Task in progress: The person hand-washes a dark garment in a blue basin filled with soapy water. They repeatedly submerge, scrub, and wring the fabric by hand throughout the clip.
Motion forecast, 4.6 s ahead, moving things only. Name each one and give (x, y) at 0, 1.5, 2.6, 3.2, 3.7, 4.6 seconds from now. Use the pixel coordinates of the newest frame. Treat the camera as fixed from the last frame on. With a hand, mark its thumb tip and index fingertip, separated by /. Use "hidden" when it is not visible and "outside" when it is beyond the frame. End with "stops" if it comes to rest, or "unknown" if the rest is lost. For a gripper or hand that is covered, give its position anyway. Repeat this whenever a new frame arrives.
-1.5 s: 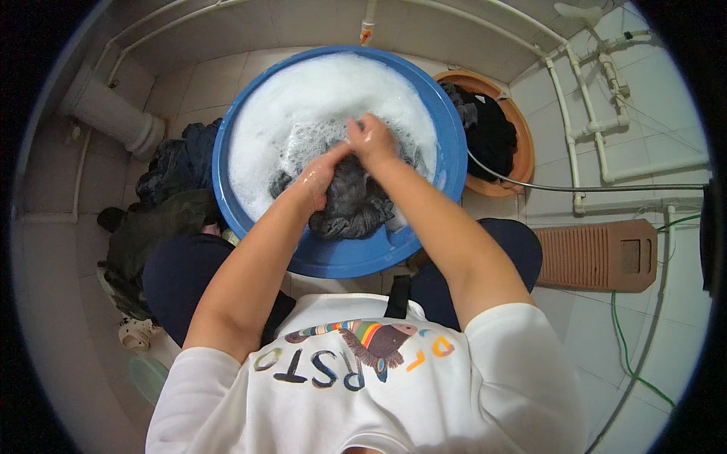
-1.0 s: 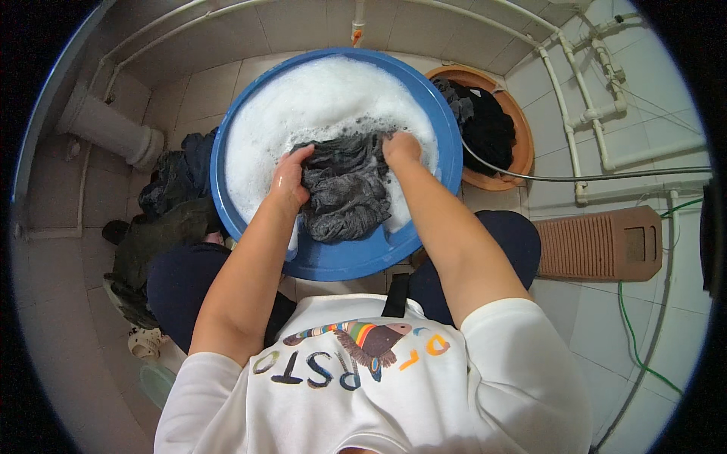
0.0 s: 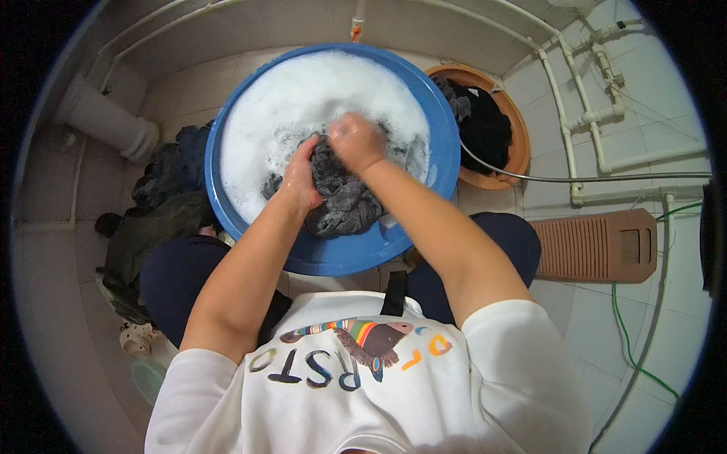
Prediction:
dark grey wet garment: (341, 191) (351, 184) (354, 160) (342, 191) (338, 178) (342, 179)
left hand: (321, 139)/(337, 144) (331, 136)/(349, 141) (308, 151)/(322, 145) (317, 144)/(330, 146) (295, 135)/(307, 133) (327, 172)/(317, 150)
right hand: (333, 129)/(342, 130) (362, 117)/(371, 125) (297, 163)/(305, 161) (325, 136)/(337, 141) (358, 140)/(377, 133) (356, 124)/(372, 119)

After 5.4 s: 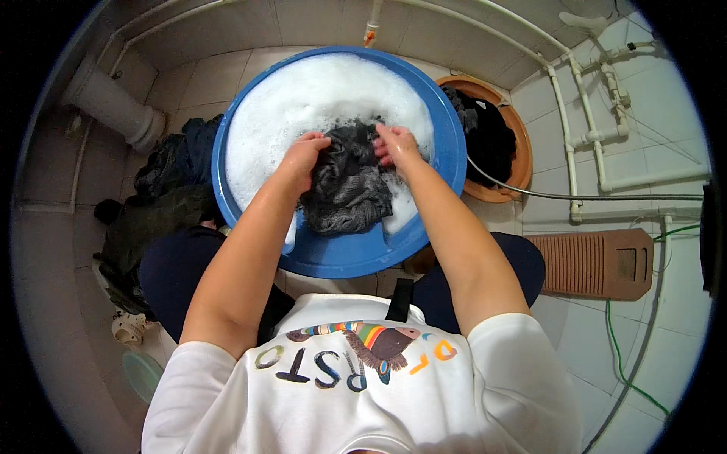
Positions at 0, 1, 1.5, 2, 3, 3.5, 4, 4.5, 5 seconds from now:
dark grey wet garment: (346, 182) (353, 185) (344, 187) (369, 171) (358, 187) (343, 186) (365, 176) (375, 173) (337, 169)
left hand: (333, 138)/(333, 139) (328, 134)/(338, 142) (300, 118)/(329, 131) (312, 128)/(325, 141) (355, 140)/(354, 139) (304, 132)/(318, 132) (315, 145)/(326, 142) (318, 130)/(336, 143) (255, 101)/(279, 94)
right hand: (376, 126)/(382, 137) (354, 156)/(372, 145) (315, 147)/(309, 148) (294, 179)/(306, 171) (354, 109)/(356, 120) (336, 131)/(336, 109) (293, 191)/(297, 186) (320, 151)/(326, 151) (342, 150)/(345, 144)

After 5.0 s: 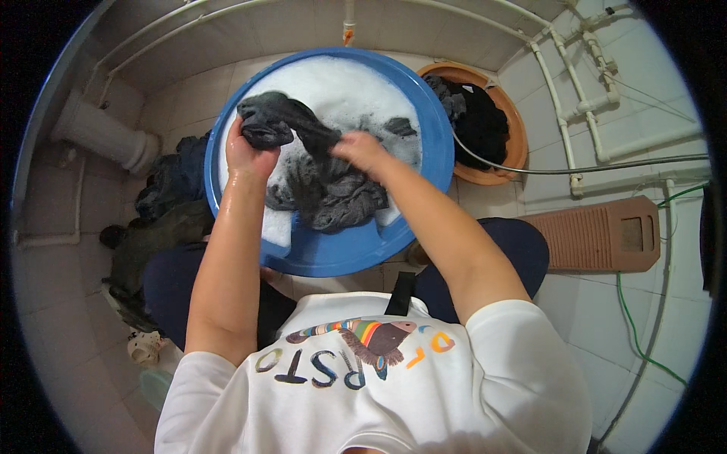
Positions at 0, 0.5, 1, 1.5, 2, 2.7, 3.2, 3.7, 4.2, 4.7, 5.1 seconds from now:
dark grey wet garment: (325, 168) (359, 167) (343, 173) (345, 179) (340, 191) (336, 172) (324, 173) (335, 159) (327, 168) (365, 155) (345, 154)
left hand: (237, 113)/(259, 103) (301, 146)/(314, 144) (305, 135)/(324, 134) (300, 143)/(307, 143) (316, 137)/(327, 137) (294, 134)/(285, 129) (312, 124)/(318, 115) (285, 140)/(296, 141) (293, 124)/(311, 128) (307, 143)/(323, 141) (302, 130)/(322, 130)
right hand: (328, 150)/(331, 143) (294, 178)/(303, 172) (358, 111)/(366, 123) (364, 145)/(374, 138) (315, 145)/(326, 138) (351, 130)/(369, 134) (332, 127)/(324, 116) (373, 123)/(382, 122) (313, 152)/(316, 134) (306, 149)/(314, 146) (361, 120)/(373, 122)

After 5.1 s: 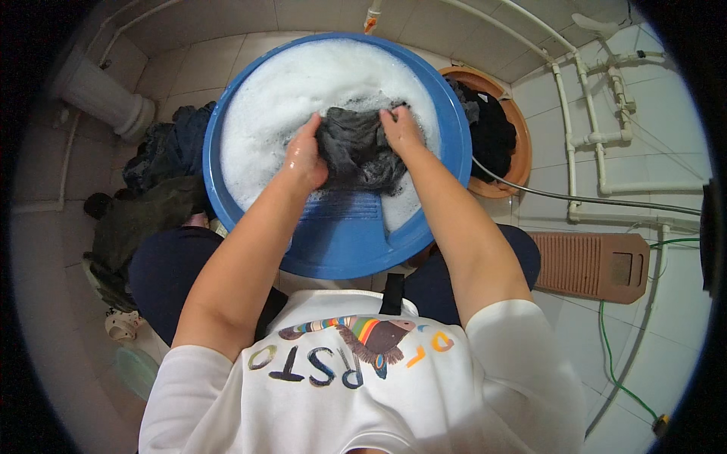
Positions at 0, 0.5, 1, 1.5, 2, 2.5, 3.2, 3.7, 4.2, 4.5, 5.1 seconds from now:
dark grey wet garment: (357, 148) (369, 139) (369, 147) (374, 152) (352, 157) (365, 148) (330, 136) (344, 162) (354, 143) (343, 152) (339, 171)
left hand: (317, 116)/(337, 119) (287, 119)/(321, 120) (306, 131)/(324, 134) (299, 137)/(318, 137) (295, 124)/(313, 122) (298, 128)/(318, 116) (270, 85)/(274, 79) (316, 160)/(314, 140) (320, 164)/(305, 138) (309, 125)/(313, 126) (331, 135)/(342, 135)
right hand: (378, 114)/(389, 118) (291, 159)/(308, 148) (290, 165)/(300, 164) (292, 157)/(306, 152) (378, 146)/(395, 139) (293, 184)/(297, 158) (361, 120)/(366, 120) (348, 125)/(353, 127) (396, 105)/(390, 93) (386, 152)/(391, 140) (333, 131)/(340, 136)

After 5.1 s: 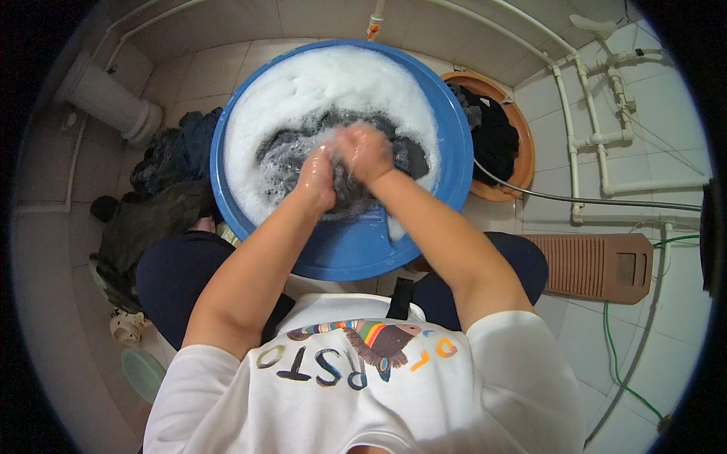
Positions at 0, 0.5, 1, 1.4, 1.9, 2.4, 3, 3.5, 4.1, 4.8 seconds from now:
dark grey wet garment: (343, 176) (345, 168) (324, 149) (352, 151) (375, 161) (325, 144) (348, 170) (338, 159) (342, 151) (341, 149)
left hand: (334, 141)/(345, 140) (341, 133)/(348, 137) (286, 93)/(301, 87) (290, 131)/(313, 132) (312, 128)/(337, 140) (263, 99)/(304, 95) (336, 139)/(346, 142) (335, 146)/(322, 141) (298, 124)/(315, 127) (304, 141)/(321, 137)
right hand: (336, 137)/(343, 141) (357, 121)/(366, 131) (354, 166)/(360, 151) (288, 189)/(291, 159) (315, 143)/(324, 145) (360, 142)/(367, 132) (351, 127)/(356, 131) (356, 101)/(352, 100) (396, 128)/(408, 126) (293, 204)/(298, 189)

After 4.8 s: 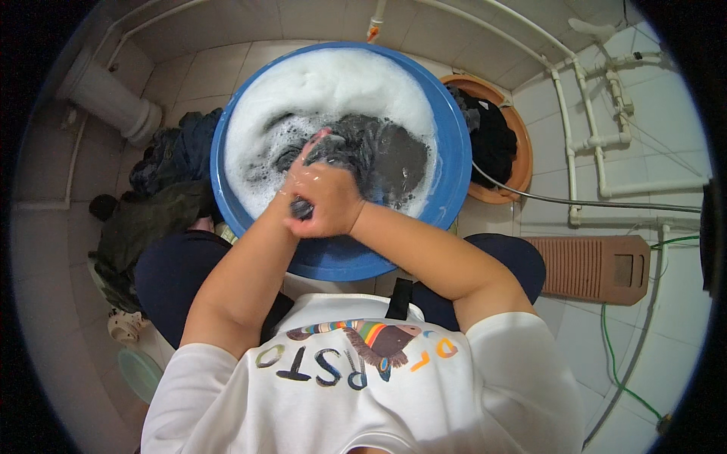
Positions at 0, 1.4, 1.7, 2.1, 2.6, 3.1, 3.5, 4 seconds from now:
dark grey wet garment: (346, 150) (345, 157) (365, 150) (347, 176) (352, 165) (342, 150) (341, 148) (331, 157)
left hand: (310, 141)/(327, 137) (326, 138)/(335, 138) (311, 121)/(337, 133) (335, 142)/(348, 144) (345, 139)/(353, 141) (296, 127)/(320, 121) (297, 123)/(322, 118) (313, 125)/(330, 129)
right hand: (298, 203)/(304, 188) (392, 163)/(403, 154) (310, 188)/(315, 168) (342, 139)/(348, 142) (370, 113)/(380, 125) (378, 146)/(396, 139) (385, 143)/(398, 130) (341, 151)/(345, 122)

